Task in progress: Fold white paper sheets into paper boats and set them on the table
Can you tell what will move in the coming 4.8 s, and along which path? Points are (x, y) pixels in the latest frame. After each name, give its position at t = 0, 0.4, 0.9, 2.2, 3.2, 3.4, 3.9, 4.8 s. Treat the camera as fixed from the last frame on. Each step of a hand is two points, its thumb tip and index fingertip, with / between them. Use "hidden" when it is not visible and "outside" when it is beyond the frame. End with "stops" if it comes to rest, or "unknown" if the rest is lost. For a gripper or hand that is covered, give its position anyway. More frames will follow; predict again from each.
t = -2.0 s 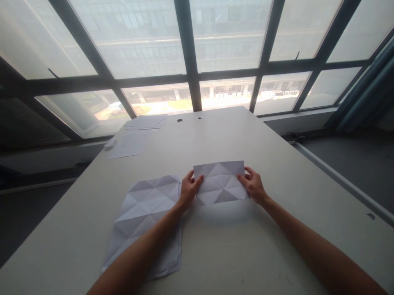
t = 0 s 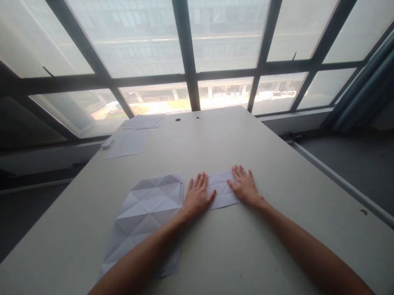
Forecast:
left hand: (215, 191)/(209, 175) (215, 192)/(211, 175) (217, 192)/(214, 176) (213, 193)/(216, 179) (216, 193)/(217, 178) (217, 193)/(217, 177) (213, 190)/(210, 175) (209, 189)/(216, 179)
right hand: (230, 180)/(233, 168) (230, 180)/(233, 168) (231, 180)/(234, 169) (220, 195)/(215, 181) (222, 188)/(217, 177) (218, 193)/(215, 179) (225, 187)/(225, 173) unknown

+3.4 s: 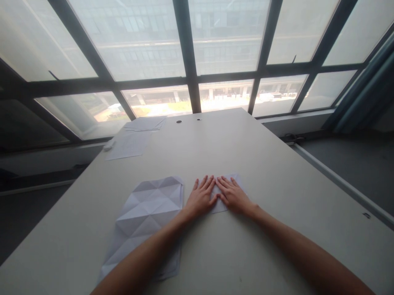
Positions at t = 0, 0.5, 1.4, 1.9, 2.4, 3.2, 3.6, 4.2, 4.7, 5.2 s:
left hand: (217, 195)/(217, 179) (213, 192)/(210, 177) (209, 191)/(217, 181) (219, 195)/(221, 184) (217, 195)/(218, 181) stops
right hand: (219, 195)/(215, 180) (225, 189)/(225, 175) unknown

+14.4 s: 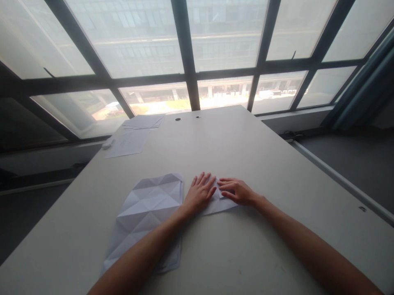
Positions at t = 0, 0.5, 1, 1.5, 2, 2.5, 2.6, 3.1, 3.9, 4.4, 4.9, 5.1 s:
right hand: (222, 194)/(216, 191) (223, 194)/(214, 182) (221, 194)/(216, 179) (237, 215)/(233, 191) (234, 182)/(229, 173) (219, 193)/(217, 181) (219, 192)/(216, 182) (220, 192)/(215, 182) (218, 198)/(216, 183) (237, 210)/(234, 193) (221, 191)/(215, 178) (220, 194)/(214, 180)

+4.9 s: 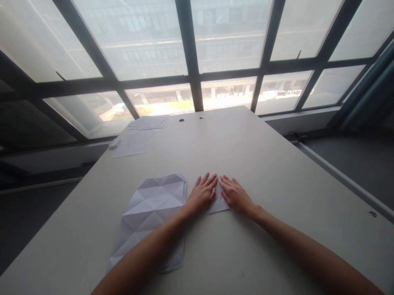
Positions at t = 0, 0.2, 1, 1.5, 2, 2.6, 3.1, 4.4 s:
left hand: (214, 190)/(219, 178) (215, 190)/(219, 178) (212, 183)/(206, 169) (218, 188)/(222, 179) (221, 193)/(225, 192) (222, 197)/(227, 196) (224, 200)/(230, 196) (221, 192)/(223, 196)
right hand: (224, 192)/(218, 179) (223, 195)/(218, 181) (229, 189)/(225, 177) (228, 189)/(225, 177) (229, 188)/(225, 177) (228, 189)/(225, 177) (229, 188)/(225, 181) (230, 186)/(224, 178)

